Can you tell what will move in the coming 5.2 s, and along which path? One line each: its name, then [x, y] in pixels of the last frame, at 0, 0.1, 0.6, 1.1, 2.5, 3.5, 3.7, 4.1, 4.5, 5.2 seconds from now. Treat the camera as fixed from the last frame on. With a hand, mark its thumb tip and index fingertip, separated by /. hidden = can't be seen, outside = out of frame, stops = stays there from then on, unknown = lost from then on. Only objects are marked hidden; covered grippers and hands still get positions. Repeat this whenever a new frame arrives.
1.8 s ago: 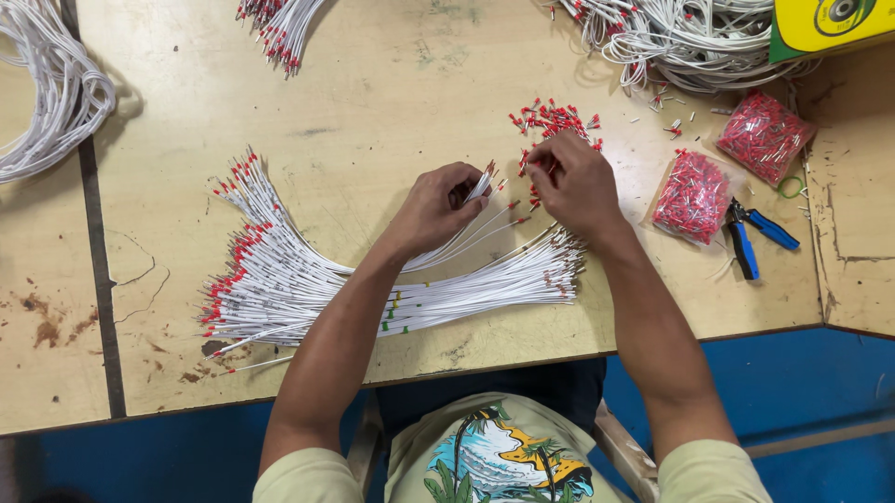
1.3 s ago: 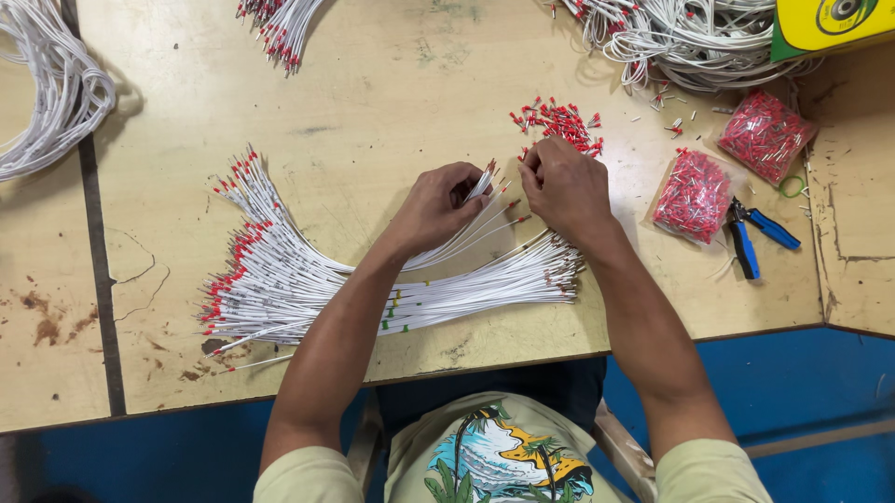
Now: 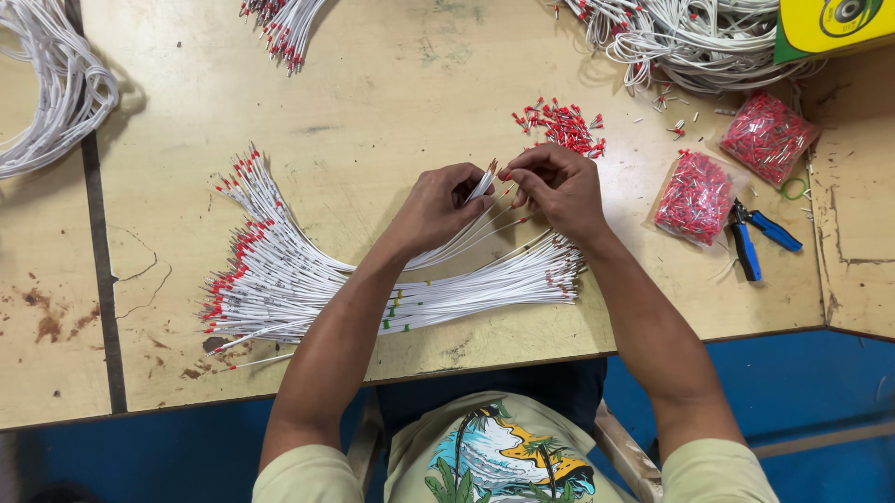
right hand: [515, 172]/[515, 165] [511, 177]/[512, 168] [525, 166]/[532, 158] [522, 160]/[533, 160] [529, 161]/[526, 157] [534, 162]/[547, 163] [535, 166]/[548, 164] [536, 155]/[546, 154] [520, 162]/[522, 158] [513, 173]/[515, 167]

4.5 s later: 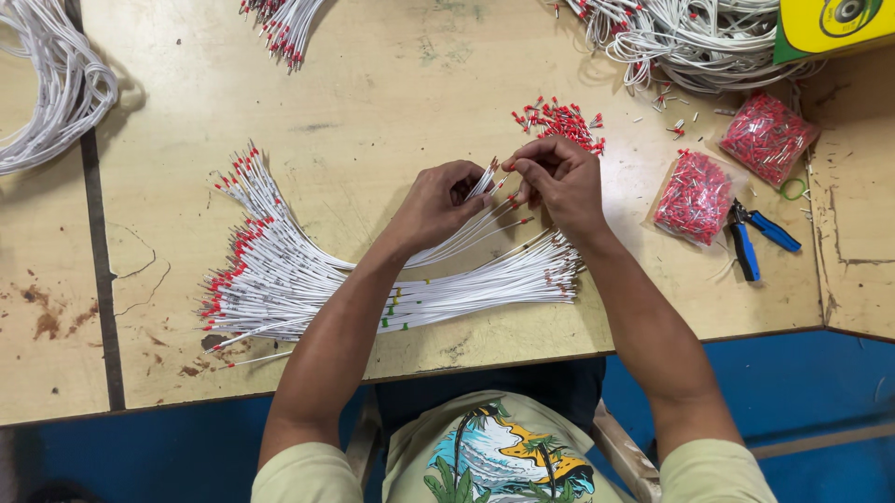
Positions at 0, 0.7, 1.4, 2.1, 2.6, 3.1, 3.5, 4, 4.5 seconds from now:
right hand: [520, 161]/[522, 157] [513, 172]/[515, 166] [535, 182]/[540, 169] [522, 180]/[519, 167] [521, 182]/[528, 174] [518, 163]/[519, 155] [513, 171]/[515, 164] [505, 179]/[508, 173] [530, 181]/[540, 174]

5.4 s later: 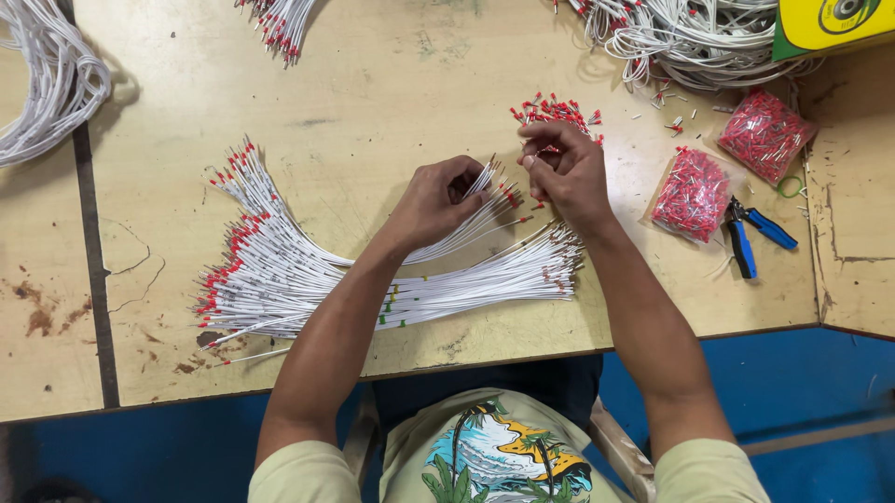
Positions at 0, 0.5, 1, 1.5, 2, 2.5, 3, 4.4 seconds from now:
right hand: [526, 160]/[527, 144] [517, 163]/[516, 156] [509, 176]/[513, 169] [527, 158]/[529, 144] [524, 160]/[533, 153] [531, 167]/[541, 161] [518, 156]/[517, 150] [536, 175]/[547, 170]

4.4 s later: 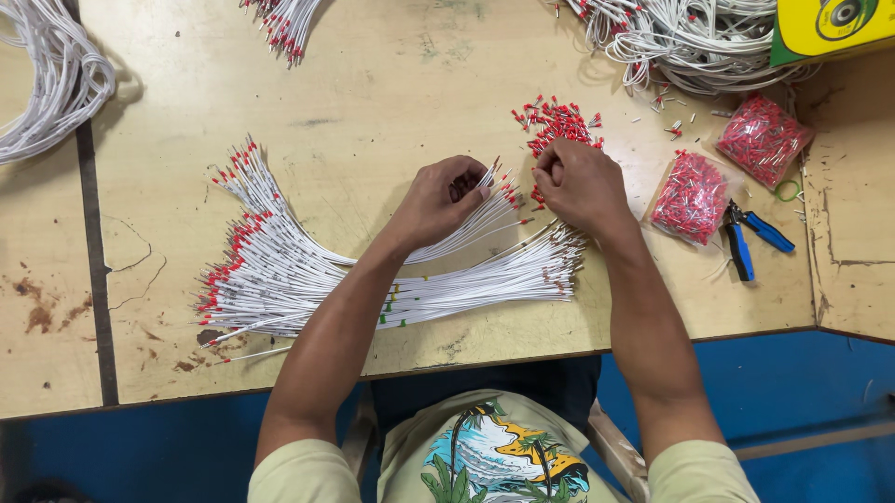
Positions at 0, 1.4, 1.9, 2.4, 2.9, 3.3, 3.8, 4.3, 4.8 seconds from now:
right hand: [536, 177]/[547, 172] [521, 163]/[514, 159] [512, 175]/[513, 155] [542, 181]/[551, 175] [541, 164]/[551, 160] [525, 162]/[520, 155] [516, 169]/[511, 162] [509, 172]/[513, 161] [539, 170]/[543, 162]

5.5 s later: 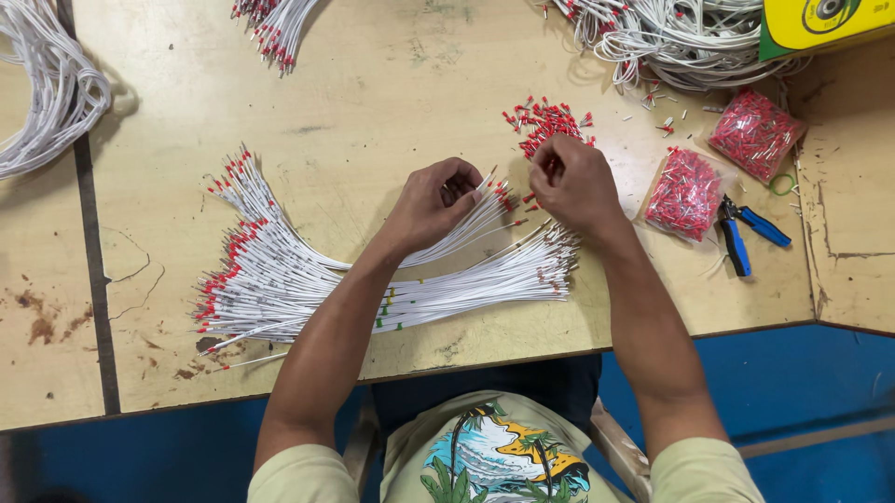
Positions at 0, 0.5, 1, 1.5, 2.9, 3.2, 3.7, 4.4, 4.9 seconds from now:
right hand: [532, 174]/[539, 169] [519, 164]/[510, 156] [515, 163]/[511, 157] [504, 176]/[502, 166] [541, 163]/[552, 161] [527, 161]/[535, 157] [515, 166]/[510, 162] [509, 170]/[512, 161] [504, 178]/[504, 168]

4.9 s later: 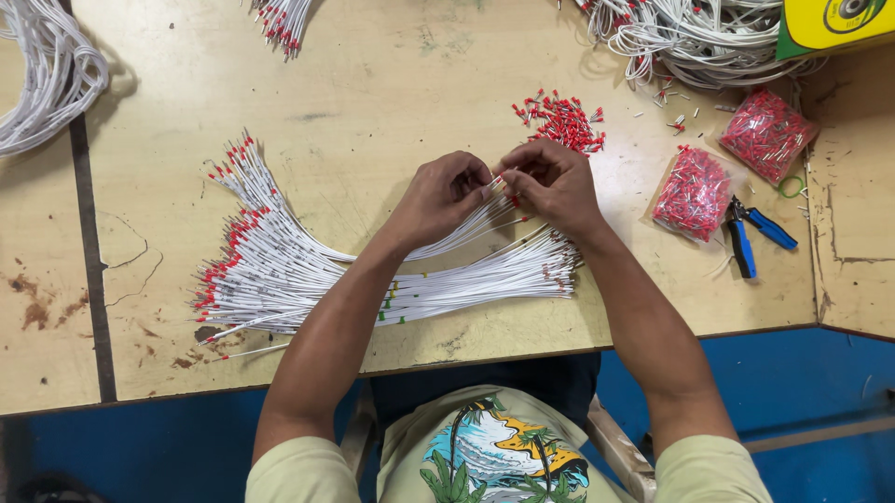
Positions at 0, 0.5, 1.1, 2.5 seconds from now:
small bundle of white wires with red tips: [344, 256] [346, 259] [362, 258] [362, 258]
thick banded bundle of white wires with red tips at both ends: [287, 17] [287, 17] [287, 17] outside
left hand: [490, 192]/[483, 183] [480, 178]/[477, 166] [462, 194]/[443, 179] outside
right hand: [509, 172]/[509, 161] [521, 158]/[520, 143] [556, 125]/[557, 112] [582, 120]/[591, 92]

